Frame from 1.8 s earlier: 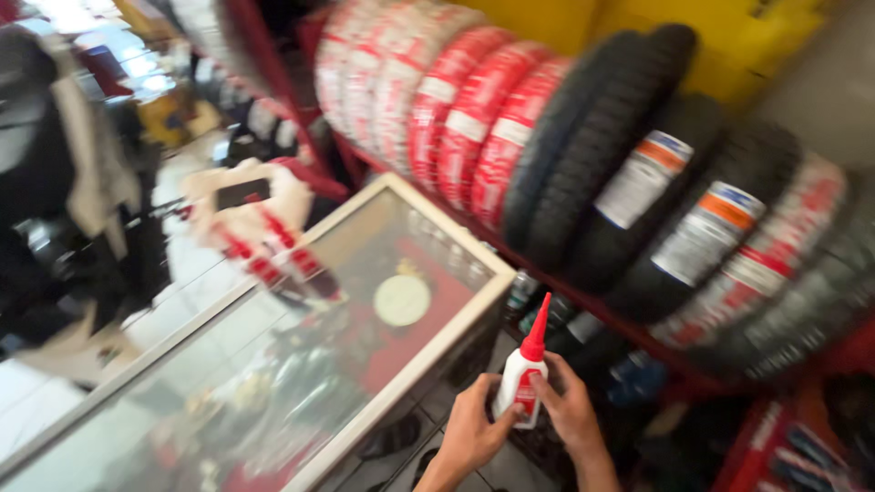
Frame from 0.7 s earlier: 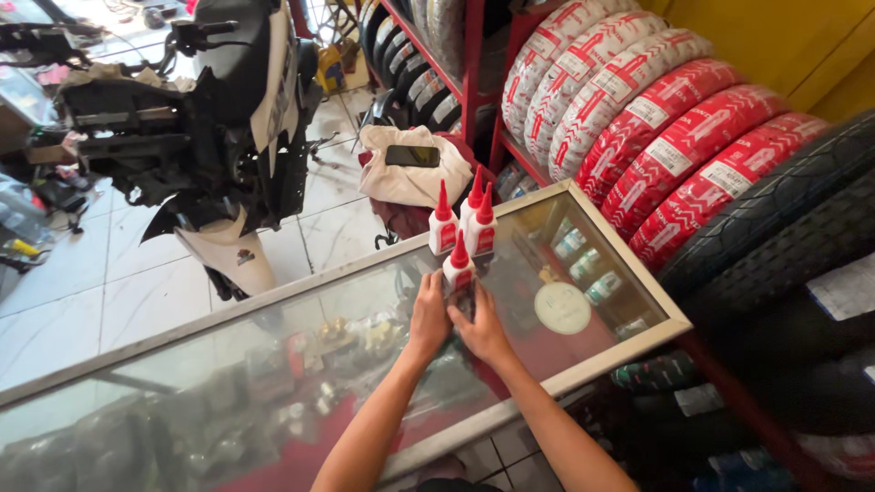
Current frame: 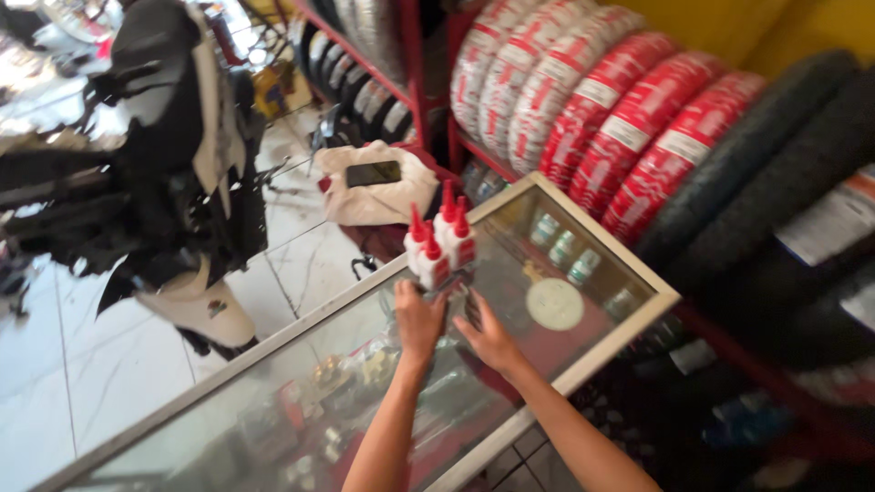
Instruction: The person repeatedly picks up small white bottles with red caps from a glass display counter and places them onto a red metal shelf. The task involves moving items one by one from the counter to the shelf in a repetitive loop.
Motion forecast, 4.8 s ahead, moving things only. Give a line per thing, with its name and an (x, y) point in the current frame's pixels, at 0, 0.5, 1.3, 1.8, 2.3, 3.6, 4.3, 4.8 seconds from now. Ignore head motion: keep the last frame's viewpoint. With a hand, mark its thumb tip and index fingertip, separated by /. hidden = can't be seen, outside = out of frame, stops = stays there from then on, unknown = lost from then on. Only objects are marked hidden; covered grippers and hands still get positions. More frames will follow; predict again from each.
small white bottle with red cap: hidden hidden outside outside outside (588, 351) (464, 289) (444, 281)
left hand: (444, 291)/(421, 288) (501, 384)/(495, 379) outside outside outside (592, 369)/(576, 339) (465, 310)/(448, 287) (462, 316)/(448, 325)
right hand: (457, 318)/(467, 287) (711, 440)/(690, 425) outside outside outside (599, 369)/(595, 340) (483, 340)/(483, 296) (531, 348)/(523, 314)

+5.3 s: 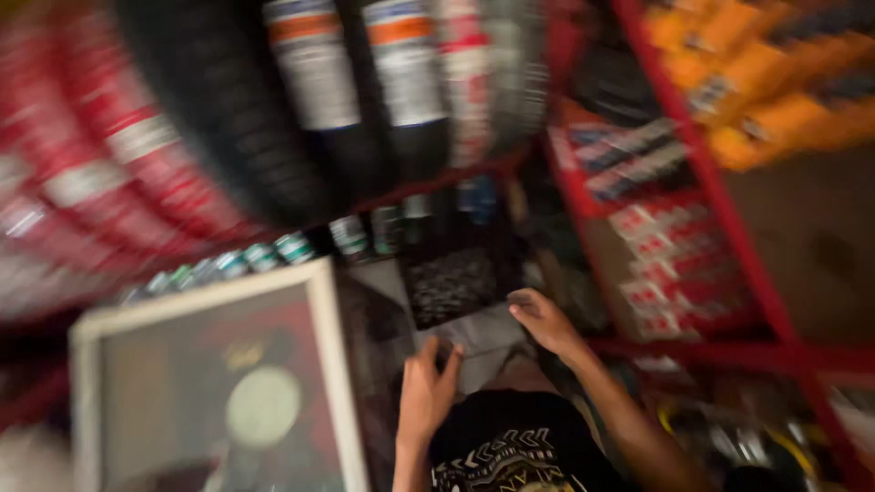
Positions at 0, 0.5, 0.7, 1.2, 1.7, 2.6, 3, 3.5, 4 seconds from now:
small white bottle with red cap: hidden (654, 290) (654, 290) (651, 281) (624, 280) (585, 336) (585, 337) (579, 345) (449, 396)
left hand: (460, 346)/(446, 359) (569, 330)/(558, 329) (597, 343)/(583, 344) (616, 339)/(610, 332) (574, 308)/(583, 284) (576, 341)/(590, 328) (599, 331)/(597, 323) (587, 332)/(580, 318) (455, 400)/(426, 380)
right hand: (512, 308)/(509, 296) (603, 329)/(647, 314) (610, 315)/(664, 307) (627, 287)/(673, 281) (620, 280)/(627, 284) (590, 335)/(598, 333) (595, 335)/(600, 324) (574, 344)/(568, 321) (459, 384)/(438, 350)

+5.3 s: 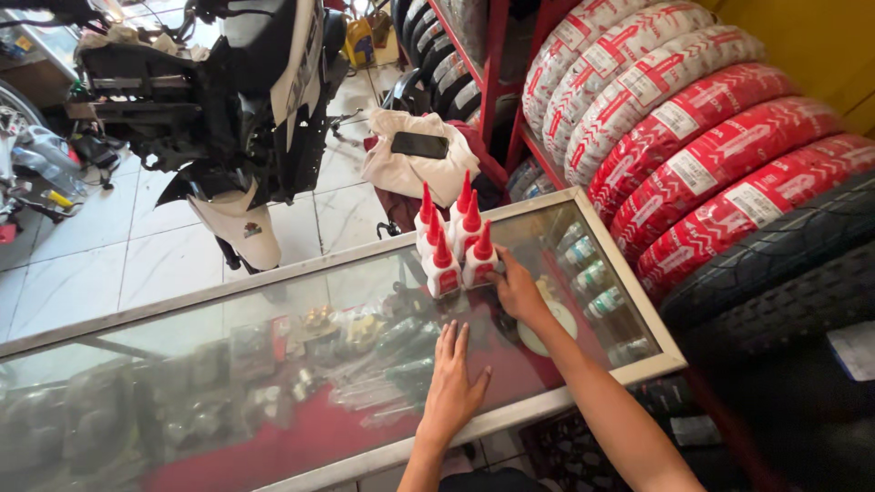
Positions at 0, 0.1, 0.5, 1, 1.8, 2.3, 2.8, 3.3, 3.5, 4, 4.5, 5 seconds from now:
left hand: (487, 370)/(462, 325) (487, 370)/(462, 324) (487, 371)/(467, 325) (544, 415)/(554, 402) outside outside outside outside outside outside outside outside
right hand: (489, 272)/(492, 243) (489, 270)/(491, 245) (517, 318)/(523, 295) (621, 448)/(612, 430) outside outside outside outside outside outside outside outside

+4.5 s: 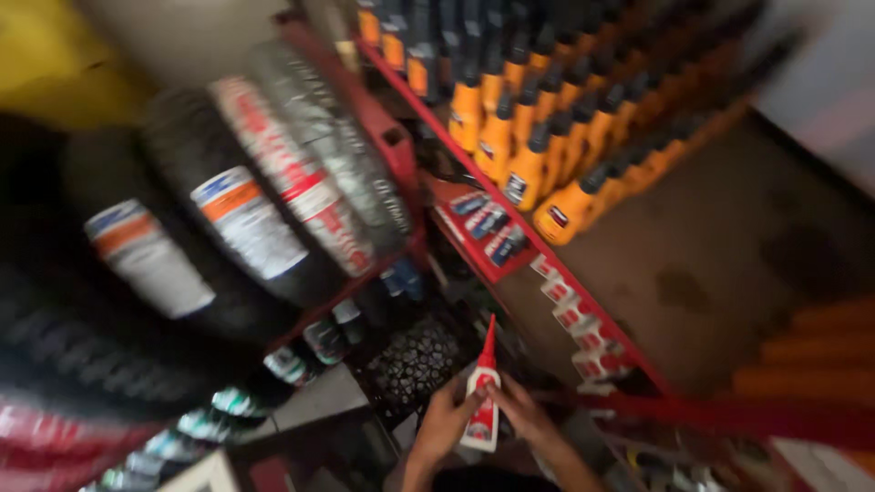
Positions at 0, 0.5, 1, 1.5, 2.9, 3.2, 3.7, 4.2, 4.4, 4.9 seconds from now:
small white bottle with red cap: (481, 406) outside outside outside hidden hidden hidden hidden hidden hidden
small white bottle with red cap: hidden hidden hidden hidden hidden (568, 279) (568, 279) (570, 270) (546, 272) (523, 339)
left hand: (482, 390)/(483, 386) outside outside outside (380, 491)/(369, 462) (504, 415)/(501, 396) (487, 373)/(492, 365) (451, 336)/(454, 327) (459, 334)/(463, 325) (509, 360)/(508, 338)
right hand: (494, 386)/(483, 376) outside/(356, 463) outside outside (501, 411)/(490, 400) (538, 413)/(529, 399) (552, 350)/(573, 339) (562, 288)/(595, 272) (542, 282)/(562, 268) (539, 342)/(553, 324)

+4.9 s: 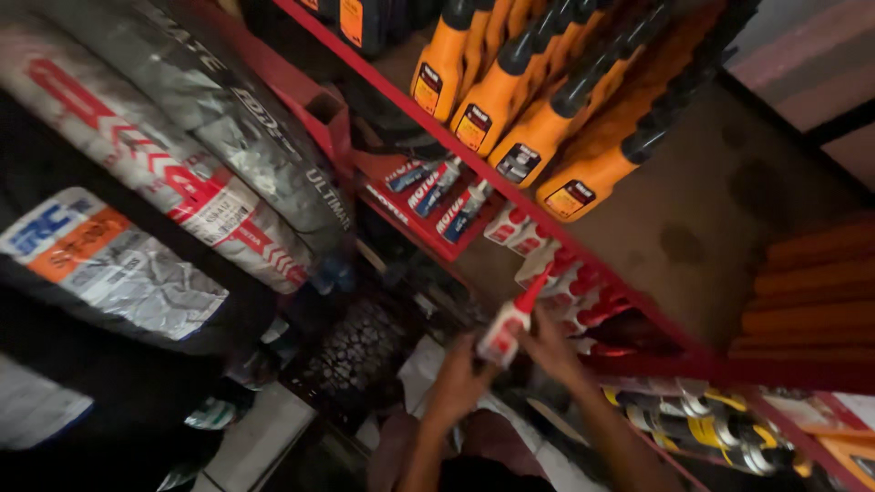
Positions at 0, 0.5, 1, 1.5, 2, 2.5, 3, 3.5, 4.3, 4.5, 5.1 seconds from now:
small white bottle with red cap: (506, 332) (523, 391) (514, 446) outside outside outside outside outside stops
left hand: (496, 358)/(488, 333) (511, 381)/(506, 371) (496, 437)/(476, 414) outside outside outside outside outside outside/(436, 470) (471, 442)/(456, 416) (513, 383)/(505, 360)
right hand: (513, 326)/(518, 302) (515, 370)/(506, 353) (500, 418)/(479, 395) outside outside outside outside outside (498, 330)/(493, 314) (509, 311)/(522, 284) (530, 262)/(543, 262)

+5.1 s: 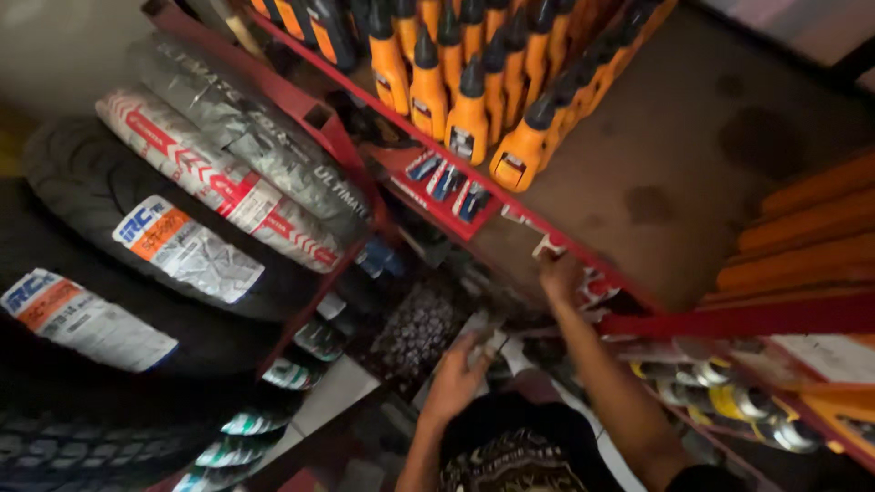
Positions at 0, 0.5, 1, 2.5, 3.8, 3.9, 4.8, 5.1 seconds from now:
small white bottle with red cap: (551, 249) (524, 272) (506, 319) outside outside outside outside outside
left hand: (491, 350)/(489, 330) (479, 339)/(479, 316) (499, 340)/(492, 312) outside outside outside outside outside
right hand: (545, 241)/(561, 241) (526, 266)/(535, 257) (517, 297)/(507, 294) outside outside outside outside (276, 468)/(266, 475)

